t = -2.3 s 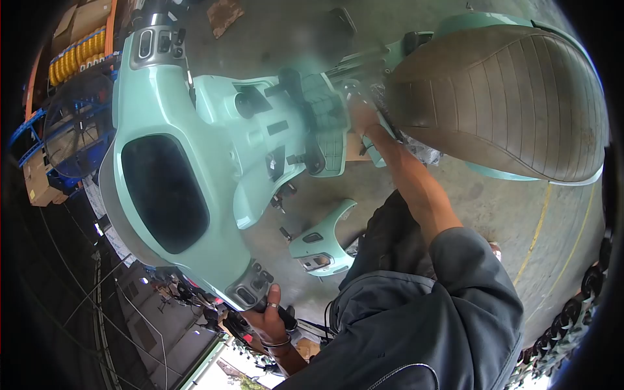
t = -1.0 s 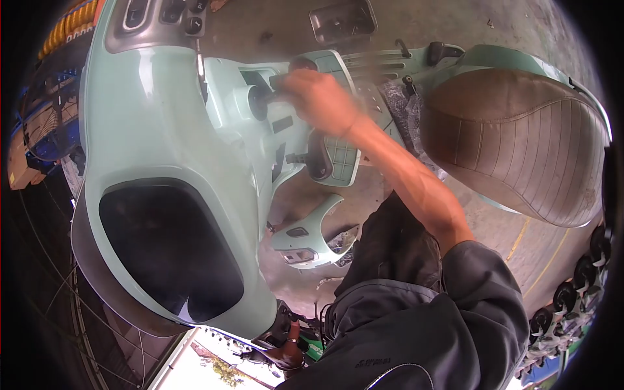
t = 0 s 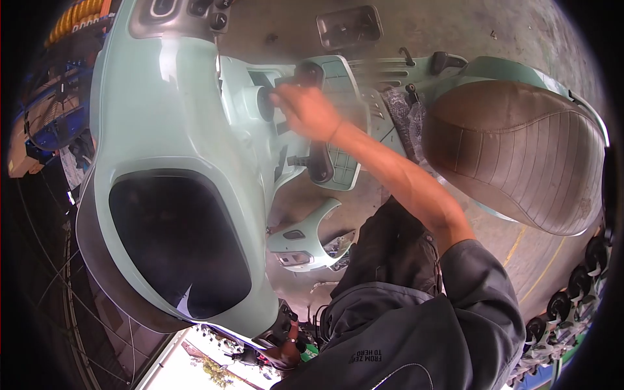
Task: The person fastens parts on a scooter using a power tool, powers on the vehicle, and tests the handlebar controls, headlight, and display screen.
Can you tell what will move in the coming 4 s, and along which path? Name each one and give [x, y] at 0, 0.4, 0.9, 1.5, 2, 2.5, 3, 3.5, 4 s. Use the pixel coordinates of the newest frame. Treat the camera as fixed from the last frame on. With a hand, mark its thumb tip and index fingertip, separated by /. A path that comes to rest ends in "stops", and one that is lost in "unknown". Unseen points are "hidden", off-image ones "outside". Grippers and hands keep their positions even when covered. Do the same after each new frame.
mint green scooter's handlebar with display: hidden hidden [193, 227] [197, 237] [192, 239] [189, 243] [189, 242] [196, 238] [189, 352]
right hand: [275, 105]/[278, 101] [275, 99]/[282, 89] [241, 38]/outside [254, 36]/outside [254, 37]/outside [254, 39]/outside [254, 40]/outside [259, 35]/outside [273, 337]/[244, 289]

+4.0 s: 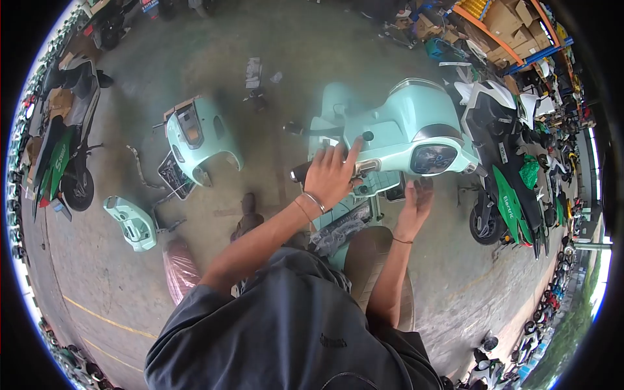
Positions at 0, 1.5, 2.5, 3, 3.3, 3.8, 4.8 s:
mint green scooter's handlebar with display: [424, 146] [423, 188] [404, 234] [409, 202] [406, 195] [419, 177] [410, 183]
left hand: [357, 180]/[358, 138] [360, 91]/[358, 97] [378, 100]/[373, 111] [373, 109]/[373, 113] [375, 100]/[369, 111] [371, 97]/[362, 107] [365, 109]/[359, 108]
right hand: [410, 184]/[426, 177] [323, 164]/[332, 181] [297, 191]/[306, 214] [320, 164]/[333, 190] [319, 165]/[328, 186] [329, 151]/[343, 180] [325, 156]/[336, 184]

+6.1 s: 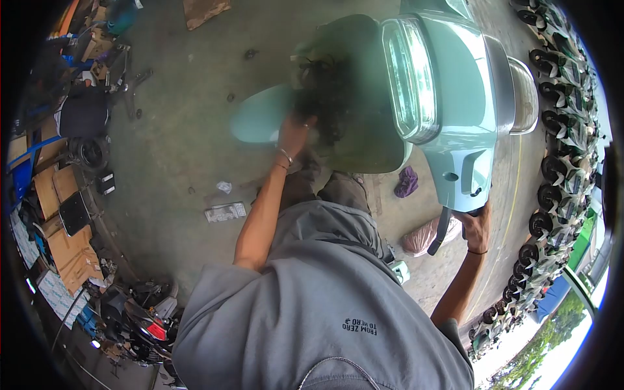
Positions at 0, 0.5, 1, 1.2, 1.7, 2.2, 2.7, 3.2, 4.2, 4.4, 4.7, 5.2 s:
mint green scooter's handlebar with display: [449, 88] [450, 91] [448, 93] [447, 94] [446, 92] [446, 93] [425, 87] [486, 106] [464, 89] [465, 86] [449, 83] [457, 85]
left hand: [315, 120]/[301, 108] [314, 113]/[299, 106] [315, 112]/[300, 104] [313, 110]/[299, 103] [314, 112]/[297, 105] [303, 117]/[290, 110] [308, 130]/[294, 119] [440, 231]/[414, 209] [480, 175]/[467, 211] [481, 172]/[476, 208] [475, 171]/[469, 209] [451, 199]/[451, 220]
right hand: [455, 210]/[470, 185] [456, 209]/[473, 180] [455, 212]/[473, 179] [453, 211]/[475, 178] [454, 211]/[475, 177] [453, 213]/[474, 177] [455, 213]/[469, 182] [483, 215]/[463, 179] [495, 58]/[486, 53] [496, 37]/[486, 26] outside outside

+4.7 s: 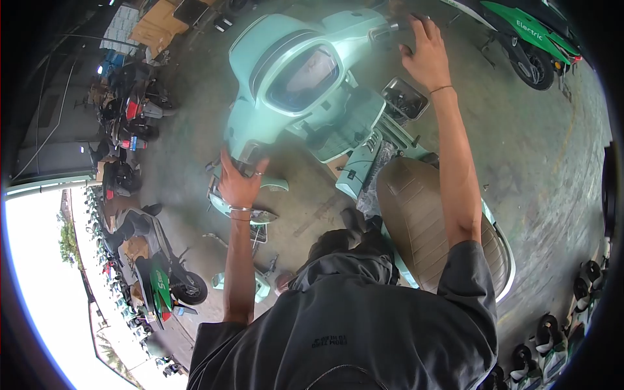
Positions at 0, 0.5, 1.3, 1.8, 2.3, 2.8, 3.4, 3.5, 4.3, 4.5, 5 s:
left hand: [269, 160]/[222, 143] [244, 159]/[213, 135] [235, 158]/[215, 142] [238, 163]/[216, 150] [240, 164]/[216, 152] [239, 164]/[216, 152] [242, 162]/[217, 146] [241, 163]/[221, 146] [243, 161]/[220, 151] stops
right hand: [395, 44]/[407, 16] [406, 45]/[409, 16] [399, 46]/[411, 17] [396, 39]/[404, 12] [397, 33]/[401, 7] [394, 33]/[401, 6] [405, 41]/[385, 2] [404, 39]/[380, 4] [405, 37]/[385, 2] stops

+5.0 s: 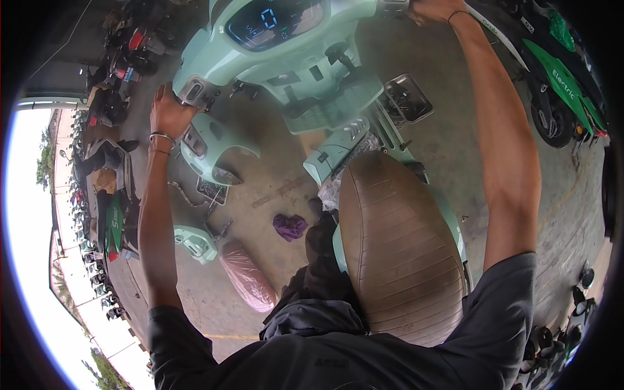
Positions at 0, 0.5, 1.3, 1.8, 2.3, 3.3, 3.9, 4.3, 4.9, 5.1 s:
left hand: [197, 104]/[174, 88] [195, 103]/[175, 87] [199, 104]/[181, 98] [199, 104]/[178, 103] [195, 104]/[179, 102] [206, 108]/[178, 97] [212, 114]/[182, 93] [212, 112]/[181, 83] [215, 113]/[183, 85] [214, 111]/[183, 90]
right hand: [422, 8]/outside [420, 6]/outside [422, 8]/outside outside outside outside [412, 13]/outside [399, 32]/outside stops

